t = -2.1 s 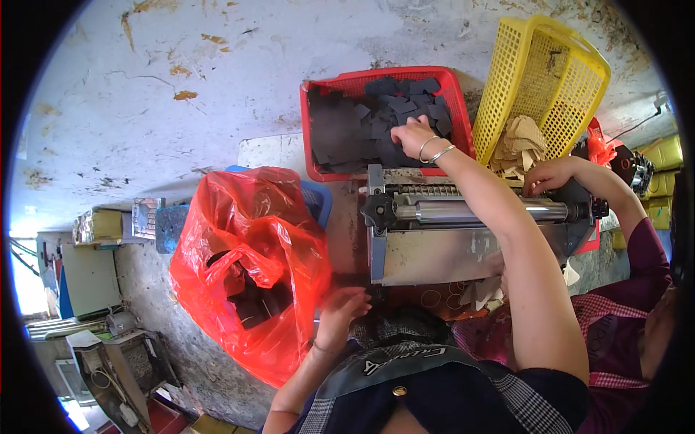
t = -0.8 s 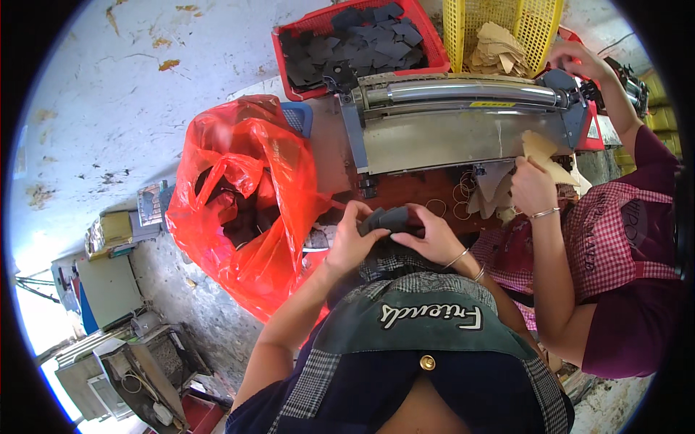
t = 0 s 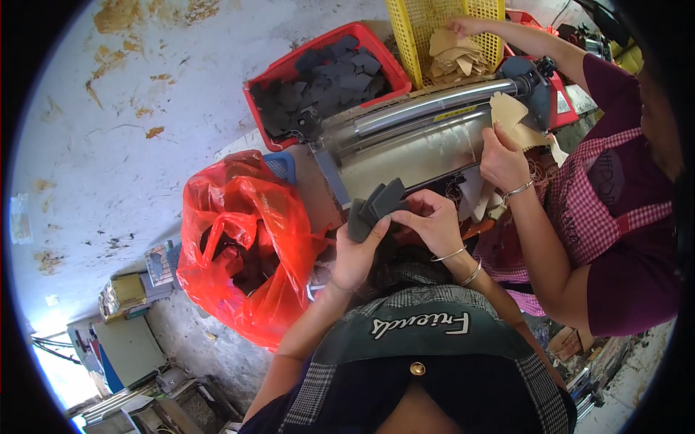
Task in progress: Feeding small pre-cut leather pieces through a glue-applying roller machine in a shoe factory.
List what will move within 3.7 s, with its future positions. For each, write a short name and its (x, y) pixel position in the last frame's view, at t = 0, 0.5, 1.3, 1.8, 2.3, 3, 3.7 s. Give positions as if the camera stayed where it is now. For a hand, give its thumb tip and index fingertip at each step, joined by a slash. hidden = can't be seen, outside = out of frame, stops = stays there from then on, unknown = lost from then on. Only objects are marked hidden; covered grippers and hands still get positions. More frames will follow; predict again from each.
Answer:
stack of dark leather pieces: (376, 209) (368, 200) (359, 198) (360, 201) (362, 191) (361, 190) (360, 200)
left hand: (386, 221)/(384, 205) (377, 204)/(377, 193) (367, 203)/(365, 194) (363, 207)/(360, 197) (367, 196)/(366, 186) (368, 193)/(368, 186) (366, 202)/(364, 196)
right hand: (397, 212)/(401, 208) (399, 193)/(402, 195) (396, 192)/(396, 195) (402, 163)/(408, 171) (404, 155)/(408, 168) (396, 176)/(402, 188) (366, 106)/(364, 102)

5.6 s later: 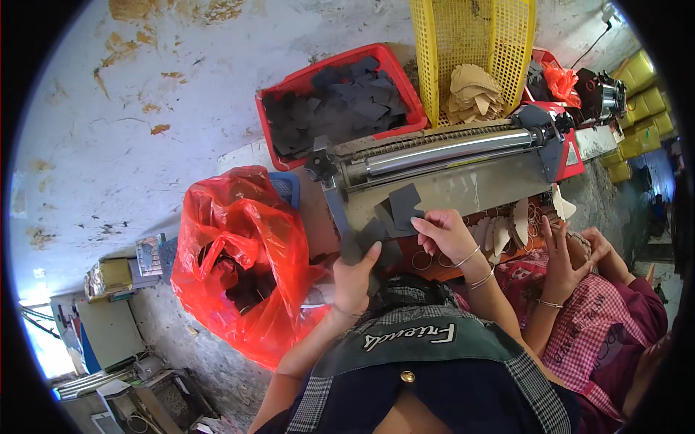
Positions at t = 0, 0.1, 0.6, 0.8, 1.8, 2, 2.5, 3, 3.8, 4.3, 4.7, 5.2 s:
stack of dark leather pieces: (367, 243) (370, 245) (365, 245) (362, 246) (362, 247) (358, 238) (360, 236) (366, 232) (362, 228) (364, 228) (368, 231) (369, 229)
dark leather piece: (405, 205) (400, 209) (392, 217) (390, 217) hidden hidden hidden hidden hidden hidden hidden hidden
dark leather piece: hidden hidden hidden hidden (388, 194) (376, 145) hidden hidden hidden hidden hidden hidden
left hand: (375, 245)/(371, 235) (384, 245)/(384, 233) (378, 244)/(375, 236) (376, 246)/(371, 236) (376, 243)/(370, 229) (371, 237)/(361, 224) (375, 233)/(373, 226) (381, 240)/(383, 229) (368, 235)/(365, 226) (369, 236)/(368, 227) (373, 237)/(374, 227) (373, 237)/(374, 228)
right hand: (415, 220)/(421, 236) (412, 226)/(418, 240) (404, 234)/(413, 247) (406, 232)/(414, 245) (404, 198)/(405, 210) (387, 242)/(395, 254) (390, 241)/(393, 244) (398, 237)/(397, 243) (393, 229)/(393, 231) (395, 226)/(396, 233) (411, 197)/(410, 208) (413, 197)/(411, 208)

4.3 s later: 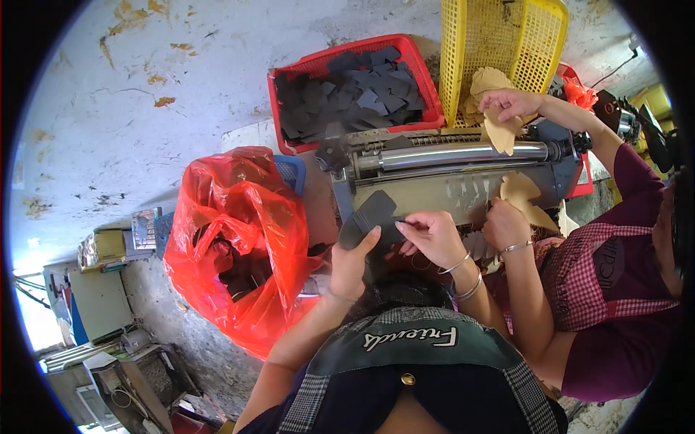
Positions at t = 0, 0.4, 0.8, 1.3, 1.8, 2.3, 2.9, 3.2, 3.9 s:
stack of dark leather pieces: (369, 222) (373, 226) (375, 224) (374, 223) (378, 233) (378, 230) (379, 239) (380, 246) (377, 257)
dark leather piece: hidden hidden hidden hidden hidden hidden (379, 207) (416, 184) hidden
left hand: (374, 232)/(373, 222) (378, 233)/(379, 223) (378, 233)/(379, 224) (377, 230)/(378, 221) (376, 228)/(382, 223) (378, 240)/(378, 228) (379, 234)/(380, 227) (384, 236)/(384, 226) (380, 241)/(383, 241)
right hand: (401, 225)/(402, 231) (421, 196)/(418, 206) (423, 196)/(420, 207) (404, 210)/(407, 221) (393, 237)/(404, 245) (422, 202)/(421, 210) (399, 220)/(403, 228) (425, 189)/(424, 203) (403, 231)/(406, 230)

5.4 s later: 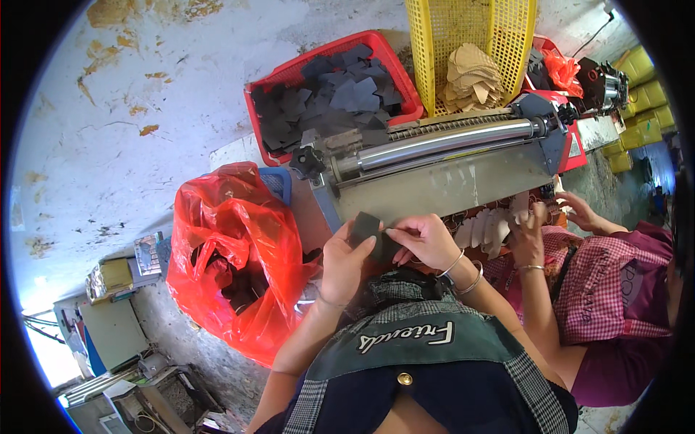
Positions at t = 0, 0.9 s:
right hand: (392, 234)/(391, 239) (403, 220)/(406, 232)

